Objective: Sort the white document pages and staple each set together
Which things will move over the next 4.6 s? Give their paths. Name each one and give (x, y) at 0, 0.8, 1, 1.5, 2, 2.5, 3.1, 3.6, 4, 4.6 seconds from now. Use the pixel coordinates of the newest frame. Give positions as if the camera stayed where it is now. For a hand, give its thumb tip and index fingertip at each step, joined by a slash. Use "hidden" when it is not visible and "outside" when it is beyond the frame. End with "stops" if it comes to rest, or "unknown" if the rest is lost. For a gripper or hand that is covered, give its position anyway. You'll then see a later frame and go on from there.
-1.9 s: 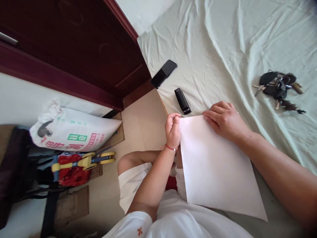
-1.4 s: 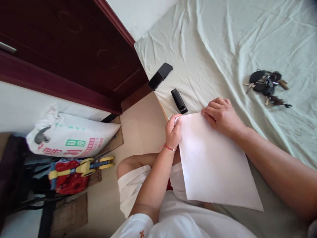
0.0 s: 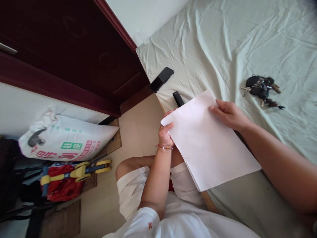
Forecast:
stack of white document pages: (209, 141) (215, 145) (217, 146) (221, 144) (223, 139) (224, 143) (226, 146) (225, 141) stops
left hand: (174, 121)/(173, 110) (175, 117)/(173, 117) (177, 119)/(175, 121) (180, 114)/(177, 115) unknown
right hand: (207, 107)/(214, 114) (212, 104)/(224, 111) (213, 104)/(226, 111) (222, 103)/(230, 108) (226, 100)/(233, 105) stops

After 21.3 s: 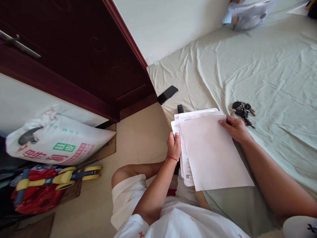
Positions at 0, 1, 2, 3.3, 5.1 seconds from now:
stack of white document pages: (212, 150) (213, 148) (210, 144) (212, 147) (210, 144)
left hand: (177, 133)/(177, 138) (180, 127)/(181, 128) (182, 126)/(182, 128) (182, 127)/(183, 131) (183, 127)/(182, 136)

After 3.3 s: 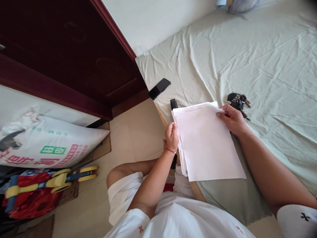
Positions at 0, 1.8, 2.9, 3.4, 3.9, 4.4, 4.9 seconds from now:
stack of white document pages: (207, 142) (205, 139) (196, 127) (218, 85) (202, 118) (198, 148) (200, 151)
left hand: (175, 123)/(178, 127) (177, 124)/(177, 132) (167, 118)/(170, 114) (177, 112)/(178, 109) (176, 110)/(175, 108) (183, 122)/(185, 109) (182, 126)/(181, 121)

